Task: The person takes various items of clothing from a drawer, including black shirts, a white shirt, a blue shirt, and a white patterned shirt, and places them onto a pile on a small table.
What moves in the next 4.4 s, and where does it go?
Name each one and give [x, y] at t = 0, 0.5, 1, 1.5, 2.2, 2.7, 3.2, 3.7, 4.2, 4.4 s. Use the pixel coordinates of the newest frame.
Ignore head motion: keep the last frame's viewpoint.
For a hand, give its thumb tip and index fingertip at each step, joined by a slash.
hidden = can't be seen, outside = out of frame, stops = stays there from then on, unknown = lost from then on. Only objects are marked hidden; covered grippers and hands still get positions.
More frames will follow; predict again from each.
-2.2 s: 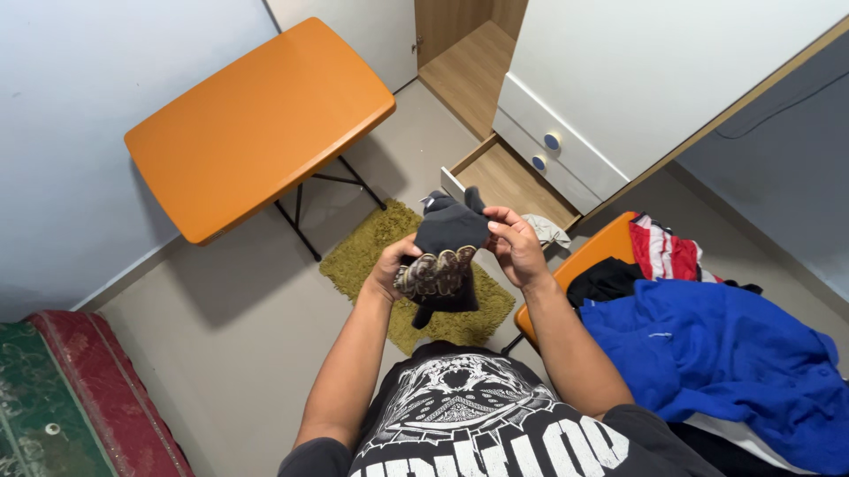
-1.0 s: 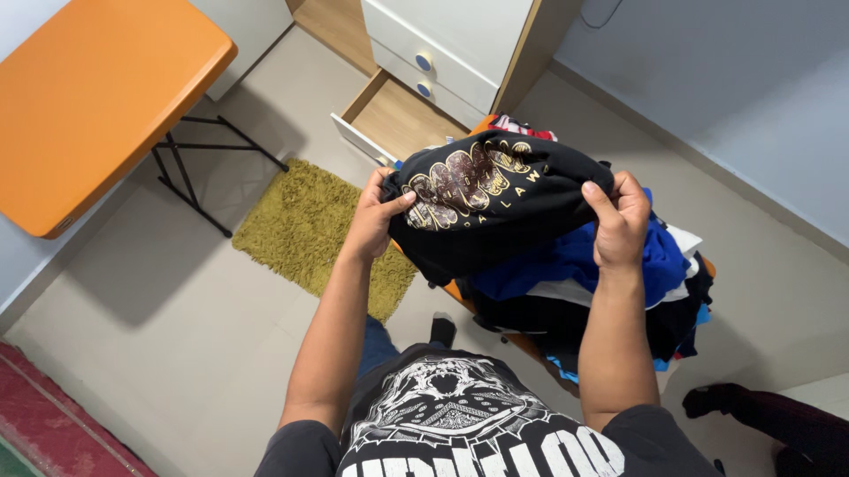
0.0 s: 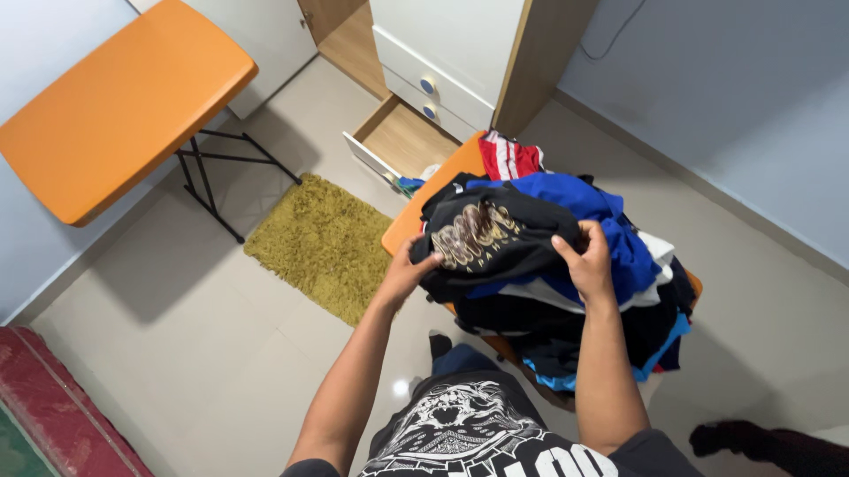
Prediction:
black T-shirt with gold print: [494, 238] [536, 207] [532, 250] [531, 242] stops
left hand: [445, 258]/[429, 236] [419, 202]/[424, 189] [500, 282]/[468, 228] [468, 249]/[451, 225] [361, 201]/[356, 184] [314, 159]/[313, 146] [302, 110]/[304, 99] [325, 108]/[331, 102] [357, 123]/[362, 119] [366, 131]/[370, 128]
right hand: [554, 238]/[569, 229] [655, 209]/[678, 202] [590, 279]/[612, 253] [574, 261]/[589, 229] [423, 216]/[427, 193] [376, 179]/[381, 158] [372, 136]/[379, 120] [386, 165]/[396, 157] [398, 176]/[406, 178] [405, 186]/[413, 189]

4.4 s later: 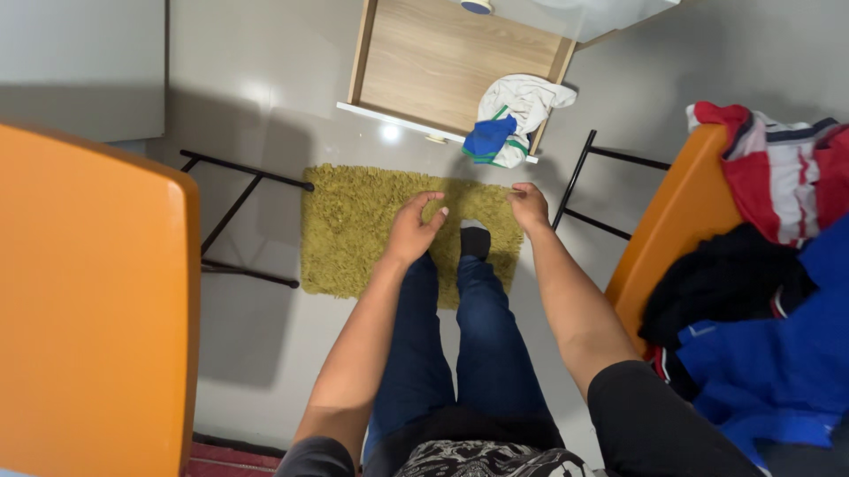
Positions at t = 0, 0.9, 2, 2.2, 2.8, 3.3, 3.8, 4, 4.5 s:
white printed T-shirt with blue sleeves and green collar: [513, 118] [502, 136] [484, 138] [489, 199] [533, 410] outside outside [560, 460] outside
left hand: [443, 214]/[439, 196] [440, 172]/[436, 159] [466, 180]/[436, 147] [461, 193]/[453, 175] [483, 451]/[443, 349] [509, 380]/[503, 350] [482, 469]/[467, 392] [469, 415]/[482, 376] outside
right hand: [507, 197]/[513, 186] [495, 170]/[511, 158] [490, 157]/[499, 134] [518, 203]/[525, 180] [630, 356]/[606, 323] outside [665, 445]/[687, 437] [681, 443]/[701, 431] [588, 412]/[590, 371]

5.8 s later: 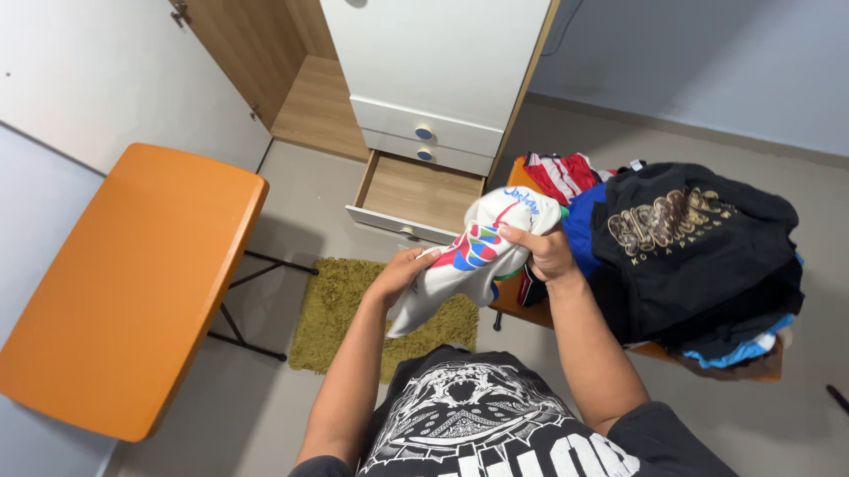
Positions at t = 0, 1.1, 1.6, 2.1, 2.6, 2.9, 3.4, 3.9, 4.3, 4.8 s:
white printed T-shirt with blue sleeves and green collar: [475, 252] [529, 253] [709, 206] [667, 239] [686, 231] [641, 232] stops
left hand: [439, 255]/[439, 261] [540, 229]/[541, 210] [633, 220]/[638, 193] [637, 206]/[630, 195] [645, 192]/[649, 174] [624, 225]/[612, 180] [635, 261]/[616, 215] [623, 263]/[605, 219] [567, 235]/[561, 218] [431, 230]/[431, 215]
right hand: [506, 230]/[504, 203] [563, 236]/[553, 218] [807, 172]/[816, 148] [714, 250]/[745, 219] [774, 235]/[804, 211] [720, 242]/[769, 212] [695, 264]/[734, 227] [682, 264]/[733, 227] [675, 259]/[720, 232] [514, 241]/[525, 218]

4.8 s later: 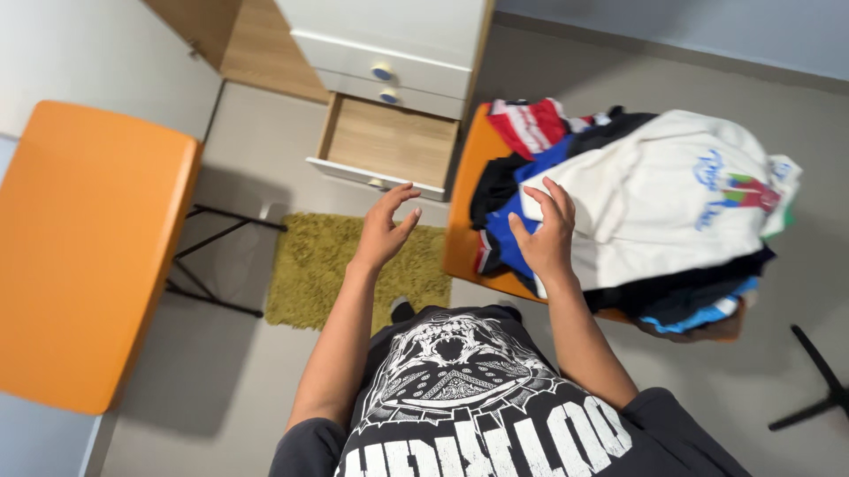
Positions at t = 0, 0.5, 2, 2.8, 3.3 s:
left hand: [417, 211]/[416, 191] [324, 220]/[323, 203] [283, 141]/[287, 131] [324, 131]/[329, 126] [355, 141]/[359, 135]
right hand: [513, 218]/[526, 191] [425, 208]/[433, 186] [355, 147]/[367, 138] [371, 142]/[382, 138] [405, 166]/[412, 160]

